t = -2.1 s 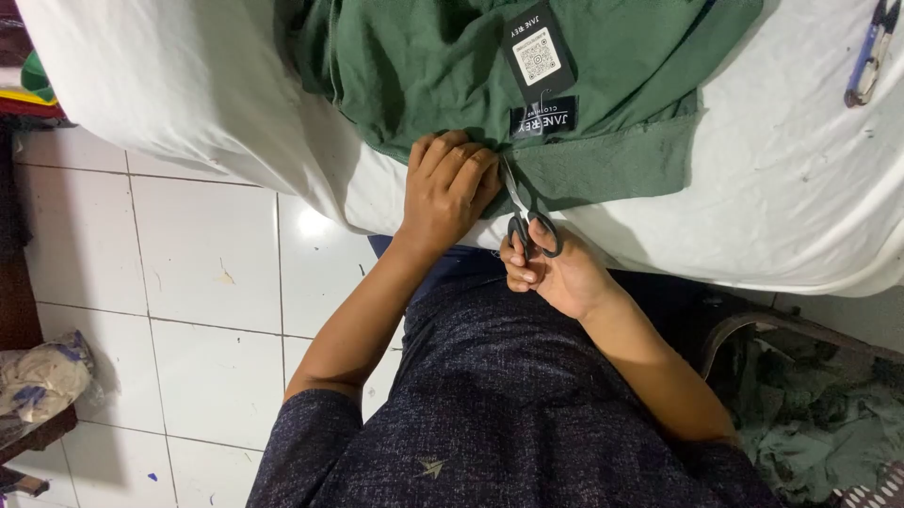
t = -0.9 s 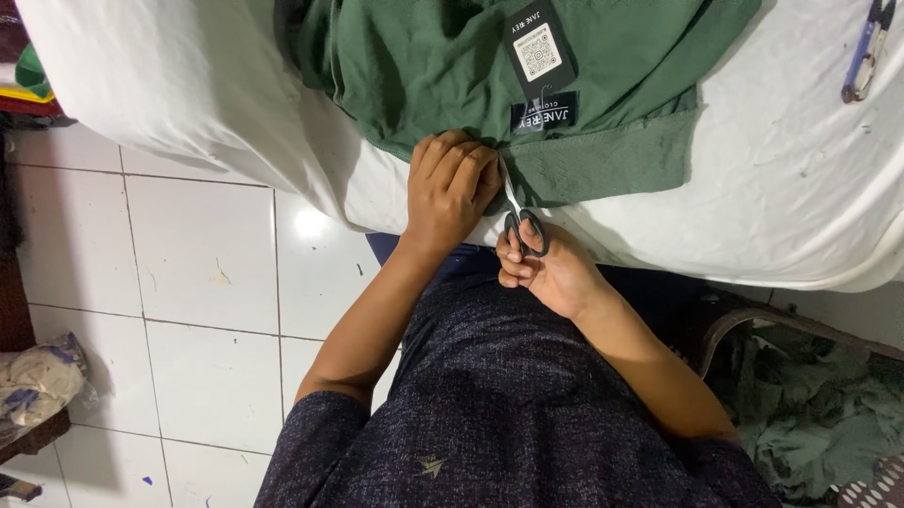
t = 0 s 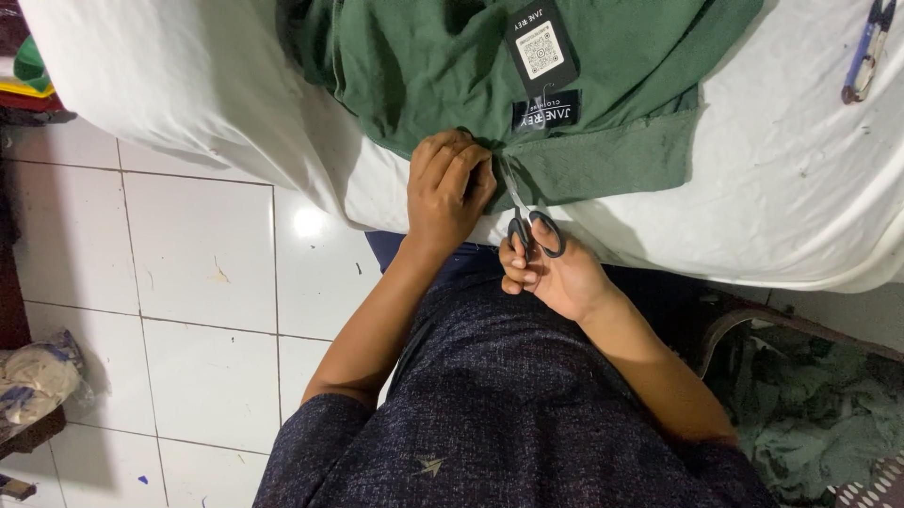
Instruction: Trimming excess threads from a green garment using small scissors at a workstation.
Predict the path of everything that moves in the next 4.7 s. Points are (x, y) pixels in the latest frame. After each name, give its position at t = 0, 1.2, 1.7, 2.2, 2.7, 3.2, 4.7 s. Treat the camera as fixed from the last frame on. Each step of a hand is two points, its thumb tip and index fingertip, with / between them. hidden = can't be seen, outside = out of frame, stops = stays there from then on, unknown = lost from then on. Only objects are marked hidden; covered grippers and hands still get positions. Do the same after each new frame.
black-handled scissors: (527, 216) (526, 210) (527, 206) (560, 202) (567, 209) (529, 216) (522, 207)
left hand: (482, 148)/(490, 150) (490, 145)/(490, 149) (492, 149)/(490, 152) (477, 174)/(481, 177) (486, 153)/(493, 145) (483, 151)/(485, 151) (478, 157)/(474, 151)
right hand: (536, 217)/(514, 251) (534, 211)/(519, 248) (535, 202)/(515, 241) (578, 211)/(547, 240) (552, 229)/(576, 229) (531, 220)/(523, 252) (533, 206)/(511, 240)

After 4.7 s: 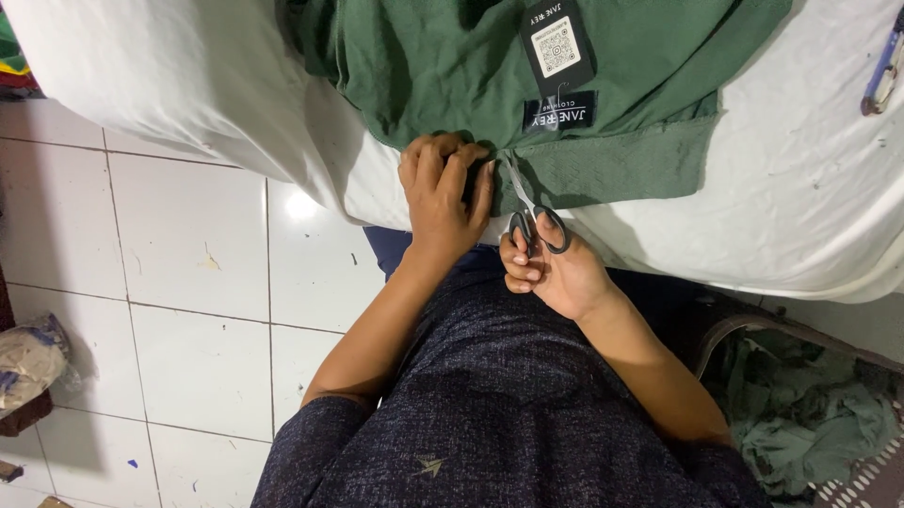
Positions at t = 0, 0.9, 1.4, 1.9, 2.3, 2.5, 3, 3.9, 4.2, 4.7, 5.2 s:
black-handled scissors: (531, 210) (530, 208) (526, 207) (534, 210) (535, 214) (529, 215) (516, 210) (584, 182) (589, 162) (578, 168) (579, 169)
left hand: (488, 158)/(485, 152) (490, 157)/(485, 155) (492, 159)/(483, 161) (496, 153)/(494, 141) (489, 142)/(491, 149) (485, 142)/(487, 153) (485, 143)/(487, 156) (494, 173)/(491, 164) (501, 147)/(501, 154) (488, 164)/(488, 162) (511, 158)/(514, 156)
right hand: (542, 210)/(518, 244) (541, 208)/(517, 244) (538, 209)/(513, 242) (543, 214)/(519, 241) (545, 217)/(524, 248) (540, 218)/(520, 250) (530, 208)/(507, 245) (565, 219)/(592, 218) (566, 185)/(602, 193) stops

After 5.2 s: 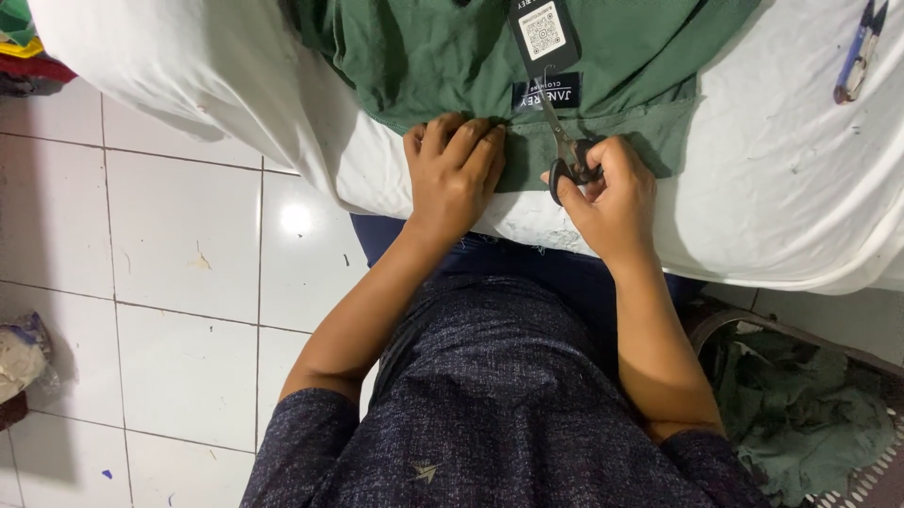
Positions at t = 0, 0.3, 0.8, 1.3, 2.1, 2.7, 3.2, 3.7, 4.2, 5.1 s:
green garment with black tag: (516, 68) (515, 68) (519, 70) (522, 65) (516, 59) (516, 60) (521, 54) (516, 49) (509, 64) (506, 51)
black-handled scissors: (566, 151) (567, 150) (575, 148) (522, 214) (507, 189) (545, 173) (635, 144) (680, 128) (638, 185) (556, 143)
left hand: (501, 133)/(503, 131) (477, 128)/(483, 132) (431, 148)/(446, 159) (455, 158)/(432, 130) (420, 143)/(400, 133) (424, 171)/(425, 171) (456, 162)/(457, 160) (456, 164)/(423, 135) (407, 145)/(405, 138) (485, 141)/(485, 138)
right hand: (557, 174)/(588, 173) (558, 174)/(588, 173) (549, 172)/(584, 173) (494, 221)/(527, 186) (502, 176)/(509, 151) (527, 181)/(548, 165) (607, 143)/(649, 143) (656, 142)/(722, 128) (623, 192)/(672, 180) (562, 148)/(580, 131)

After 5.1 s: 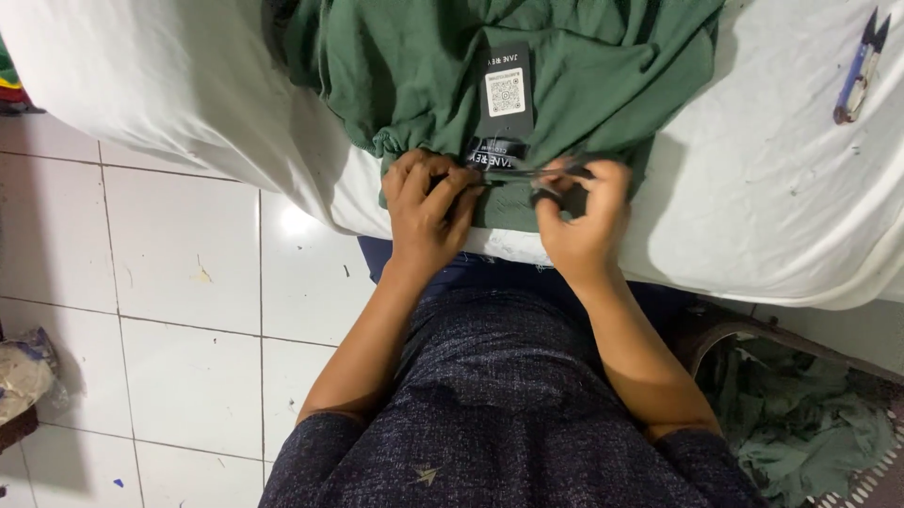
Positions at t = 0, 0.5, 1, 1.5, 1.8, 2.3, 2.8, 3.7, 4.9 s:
green garment with black tag: (494, 90) (495, 83) (498, 78) (514, 49) (488, 41) (526, 35) outside outside outside
black-handled scissors: (548, 176) (673, 128) (721, 144) (649, 156) (671, 56) outside hidden hidden (540, 216)
left hand: (476, 179)/(476, 176) (462, 165)/(457, 161) (464, 117)/(441, 65) (611, 217)/(578, 132) (499, 156)/(518, 129) (423, 150)/(429, 97) outside outside (439, 12)/outside
right hand: (554, 181)/(571, 167) (645, 136)/(702, 127) (691, 145)/(743, 143) (612, 166)/(670, 149) (655, 87)/(718, 38) outside outside unknown

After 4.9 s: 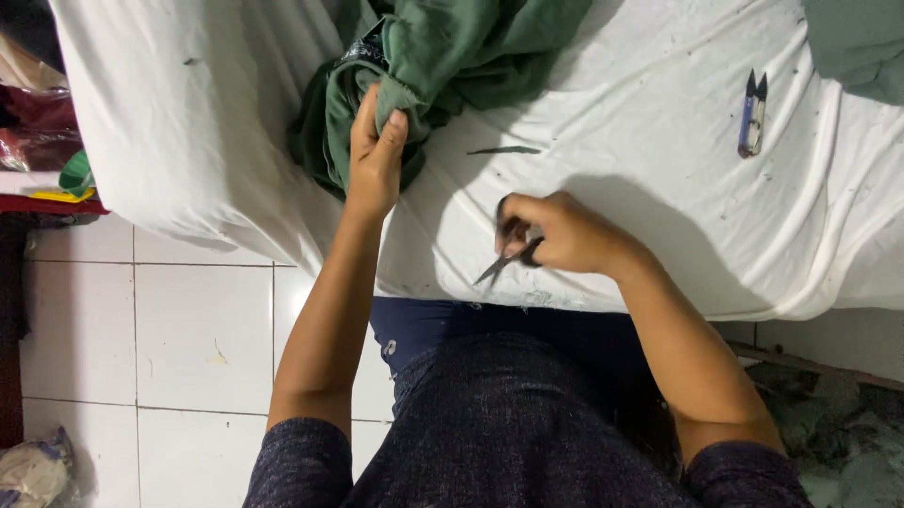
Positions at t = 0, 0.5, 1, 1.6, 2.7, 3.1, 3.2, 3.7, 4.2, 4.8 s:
green garment with black tag: (424, 68) (428, 82) (442, 116) (488, 109) (422, 73) (460, 128) (460, 129) (469, 142) (471, 142) (461, 133)
black-handled scissors: (508, 254) (533, 189) (585, 52) (714, 157) (686, 200) (677, 213) (685, 208) (693, 260) (709, 240) (576, 97)
left hand: (399, 110)/(415, 96) (417, 166)/(425, 156) (446, 264)/(442, 245) (361, 197)/(335, 159) (273, 16)/(229, 13) (357, 209)/(339, 158) (359, 199)/(338, 165) (348, 202)/(328, 175) (442, 214)/(424, 180) (407, 224)/(413, 173)
right hand: (511, 230)/(506, 219) (518, 228)/(520, 194) (546, 76)/(594, 50) (680, 151)/(733, 135) (755, 13)/outside (646, 203)/(688, 201) (651, 199)/(697, 200) (657, 244)/(702, 238) (663, 232)/(706, 231) (551, 125)/(594, 97)

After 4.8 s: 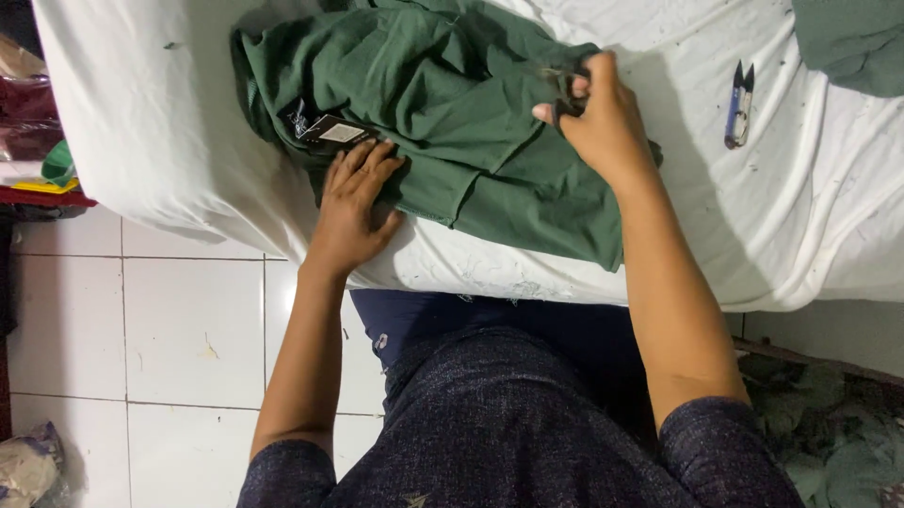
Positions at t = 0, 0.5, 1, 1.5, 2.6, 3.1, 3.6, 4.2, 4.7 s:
green garment with black tag: (449, 120) outside (502, 18) (513, 68) (516, 92) (508, 88) (514, 91) (509, 96) (499, 102)
black-handled scissors: (565, 85) outside (740, 48) (652, 155) (648, 187) (627, 158) (673, 178) (553, 210) (535, 169)
left hand: (396, 212)/(402, 160) (391, 6)/outside (328, 12)/(349, 30) (489, 161)/(474, 101) (514, 199)/(524, 182) (533, 213)/(525, 191) (561, 262)/(568, 251) (412, 98)/(384, 68) (408, 139)/(406, 112)
right hand: (541, 112)/(583, 84) outside (666, 72)/(692, 63) (615, 155)/(657, 152) (600, 192)/(666, 149) (607, 174)/(636, 158) (641, 184)/(670, 179) (557, 220)/(573, 209) (532, 186)/(554, 165)

